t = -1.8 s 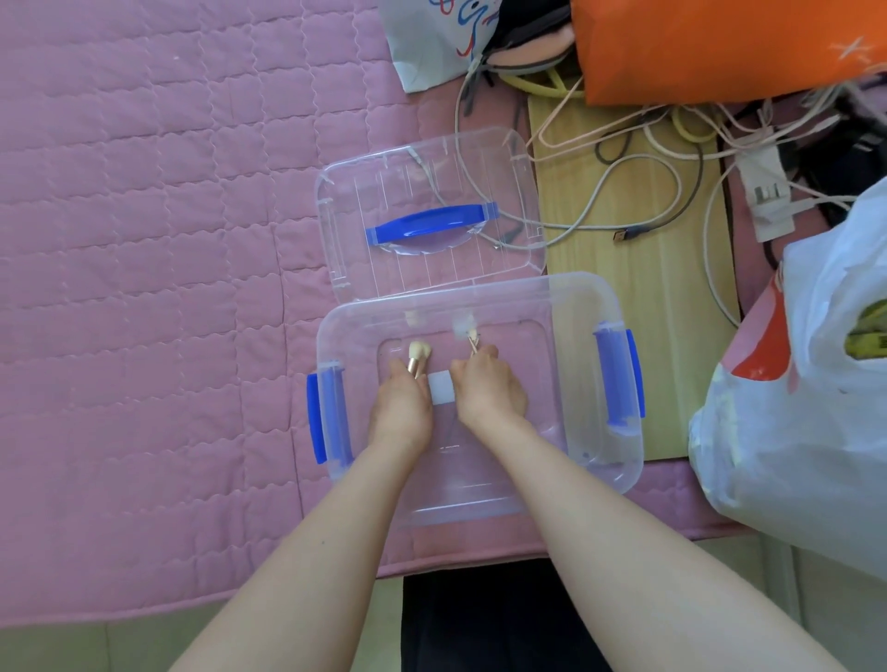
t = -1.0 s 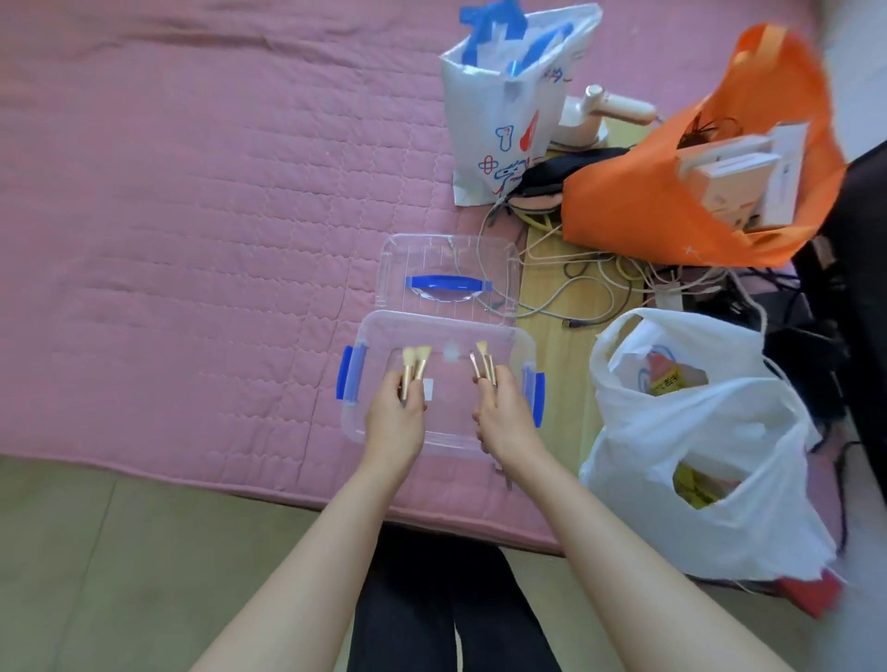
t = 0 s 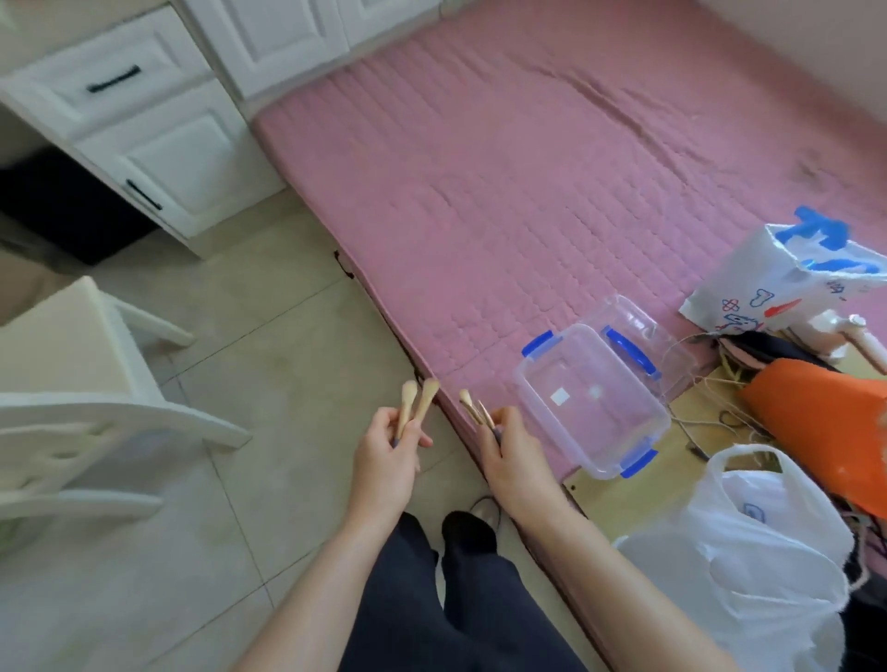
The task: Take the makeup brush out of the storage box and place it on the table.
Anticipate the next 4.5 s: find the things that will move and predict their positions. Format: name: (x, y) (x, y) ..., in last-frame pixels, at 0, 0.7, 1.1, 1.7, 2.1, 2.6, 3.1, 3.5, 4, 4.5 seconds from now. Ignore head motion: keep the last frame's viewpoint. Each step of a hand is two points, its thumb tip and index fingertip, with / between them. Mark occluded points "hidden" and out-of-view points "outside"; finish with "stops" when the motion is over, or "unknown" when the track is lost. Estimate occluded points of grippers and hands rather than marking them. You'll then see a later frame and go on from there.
bunch of large makeup brushes: (407, 423) (118, 466) (42, 439) (61, 226) (47, 166) outside outside outside outside outside
bunch of thin makeup brushes: (488, 424) (222, 432) (139, 405) (123, 200) (113, 131) (23, 35) outside outside outside outside
left hand: (413, 421)/(417, 429) (148, 458)/(153, 453) (79, 434)/(83, 428) (90, 234)/(94, 233) (75, 182)/(76, 179) outside (3, 26)/(2, 17) outside outside outside
right hand: (482, 424)/(486, 435) (257, 427)/(265, 445) (176, 404)/(182, 417) (154, 222)/(162, 232) (146, 159)/(152, 169) (64, 67)/(66, 76) (60, 8)/(64, 17) outside outside outside

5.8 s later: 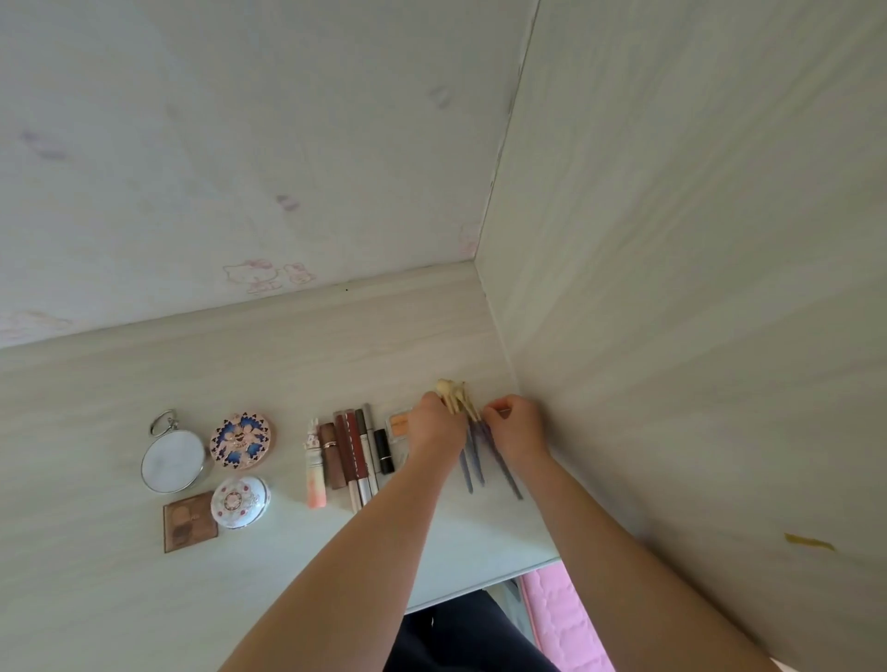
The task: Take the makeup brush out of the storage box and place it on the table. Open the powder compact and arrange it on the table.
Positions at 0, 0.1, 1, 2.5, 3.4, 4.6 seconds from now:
bunch of large makeup brushes: (462, 431) (461, 431) (455, 434) (434, 427) stops
bunch of thin makeup brushes: (488, 441) (485, 440) (476, 444) (465, 436) stops
round silver compact with white lid: (175, 460) (175, 460) (175, 460) (175, 460) (184, 457) outside
left hand: (454, 414)/(447, 412) (453, 415)/(446, 413) (428, 416)/(430, 408) (137, 487)/(137, 473) (168, 469)/(162, 448) outside
right hand: (489, 413)/(486, 413) (490, 411)/(485, 411) (485, 415)/(479, 413) (233, 471)/(238, 437) (194, 469)/(213, 426) (14, 476)/(21, 470)

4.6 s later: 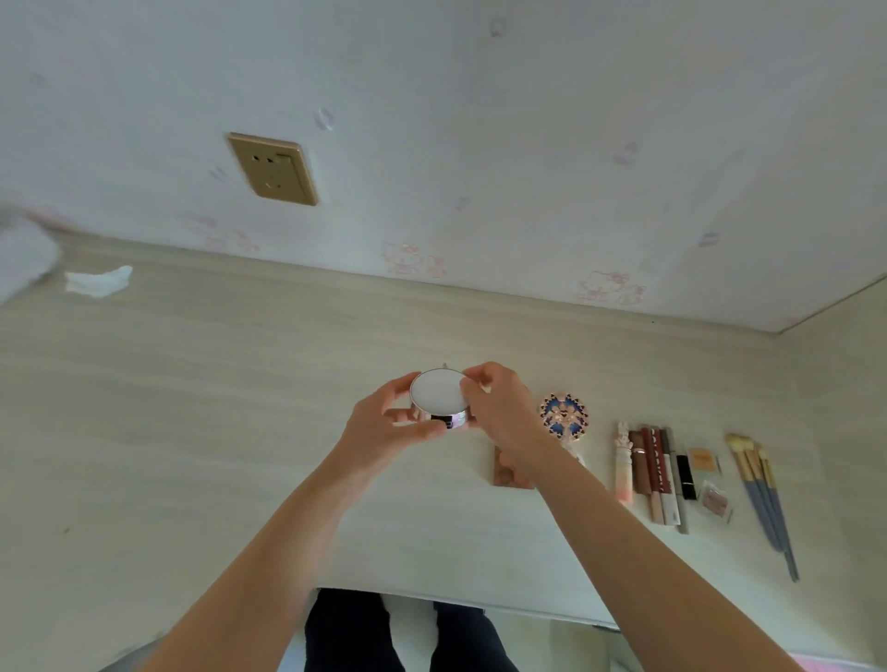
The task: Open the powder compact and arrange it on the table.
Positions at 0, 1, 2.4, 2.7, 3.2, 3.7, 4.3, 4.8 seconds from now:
round silver compact with white lid: (441, 396) (294, 388) (238, 499) (236, 495) (242, 482) (257, 465) (271, 436) (262, 451)
left hand: (444, 425)/(431, 374) (295, 424)/(298, 368) (241, 524)/(256, 463) (243, 515)/(246, 467) (249, 500)/(252, 449) (264, 492)/(271, 438) (273, 461)/(280, 410) (265, 474)/(271, 423)
right hand: (469, 377)/(461, 375) (287, 405)/(311, 361) (239, 516)/(250, 466) (243, 508)/(248, 465) (244, 496)/(248, 457) (261, 482)/(267, 437) (274, 450)/(280, 412) (258, 474)/(257, 408)

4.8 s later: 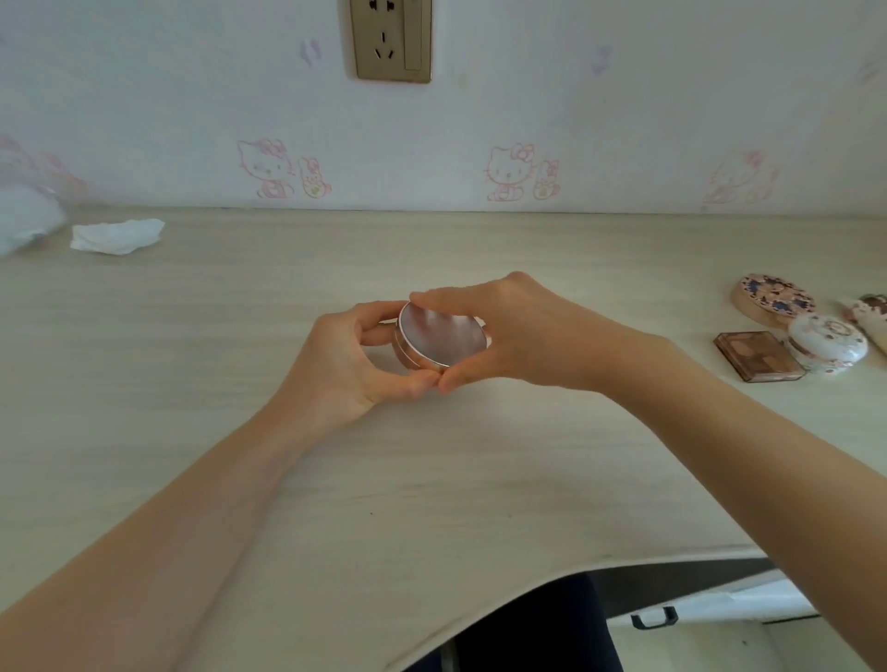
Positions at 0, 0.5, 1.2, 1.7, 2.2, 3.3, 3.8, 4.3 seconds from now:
round silver compact with white lid: (439, 338) (454, 338) (442, 333) (453, 330) (450, 367) (451, 381) (444, 375) (445, 384)
left hand: (440, 384)/(432, 312) (452, 382)/(441, 313) (440, 366)/(450, 325) (451, 373)/(439, 310) (452, 423)/(457, 318) (443, 420)/(414, 309) (440, 421)/(407, 333) (442, 424)/(410, 316)
right hand: (431, 385)/(409, 291) (448, 379)/(420, 295) (433, 382)/(413, 277) (458, 356)/(420, 282) (451, 397)/(414, 328) (464, 382)/(439, 341) (466, 332)/(436, 322) (470, 375)/(439, 341)

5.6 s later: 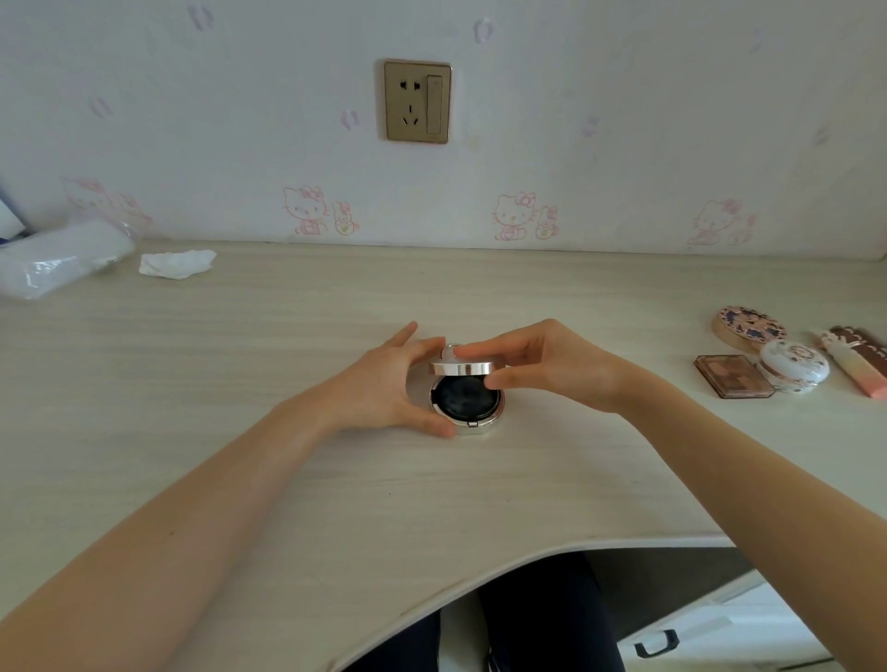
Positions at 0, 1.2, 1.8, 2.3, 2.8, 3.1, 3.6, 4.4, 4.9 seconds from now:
round silver compact with white lid: (466, 395) (468, 373) (468, 372) (451, 344) (423, 291) (418, 282) stops
left hand: (459, 436)/(451, 339) (460, 409)/(437, 323) (465, 403)/(443, 366) (451, 372)/(440, 325) (423, 313)/(413, 281) (417, 301)/(410, 270) (409, 299)/(398, 270) (607, 334)/(605, 305) (715, 330)/(701, 313)
right hand: (489, 382)/(462, 354) (482, 336)/(461, 319) (479, 413)/(492, 345) (463, 368)/(460, 331) (437, 309)/(433, 282) (431, 297)/(430, 270) (450, 305)/(458, 267) (700, 330)/(703, 296) (781, 315)/(785, 310)

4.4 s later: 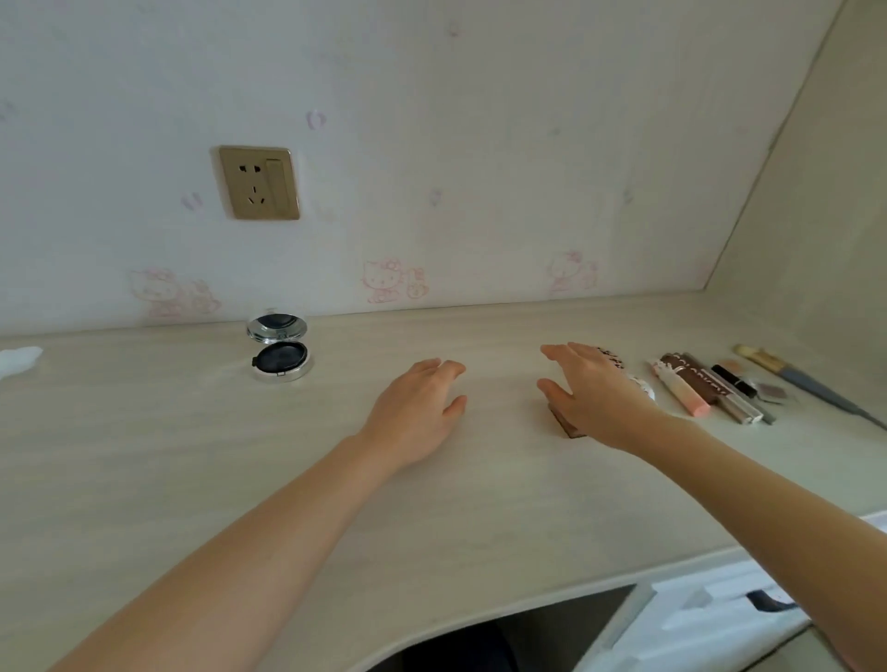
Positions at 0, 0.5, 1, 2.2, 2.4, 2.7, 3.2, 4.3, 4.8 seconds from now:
ornate pink and blue compact: (606, 363) (606, 363) (590, 362) (508, 347) (455, 367) (382, 398) (341, 427) (343, 433) (349, 450)
left hand: (461, 391)/(460, 362) (564, 372)/(555, 356) (590, 360)/(560, 368) (494, 342)/(481, 323) (441, 362)/(437, 345) (382, 422)/(371, 376) (342, 463)/(331, 403) (351, 484)/(339, 402) (361, 491)/(320, 394)
right hand: (541, 377)/(544, 344) (616, 352)/(622, 345) (603, 350)/(635, 365) (531, 338)/(525, 328) (476, 359)/(475, 354) (411, 393)/(409, 392) (359, 411)/(358, 397) (350, 460)/(312, 407) (352, 471)/(326, 423)

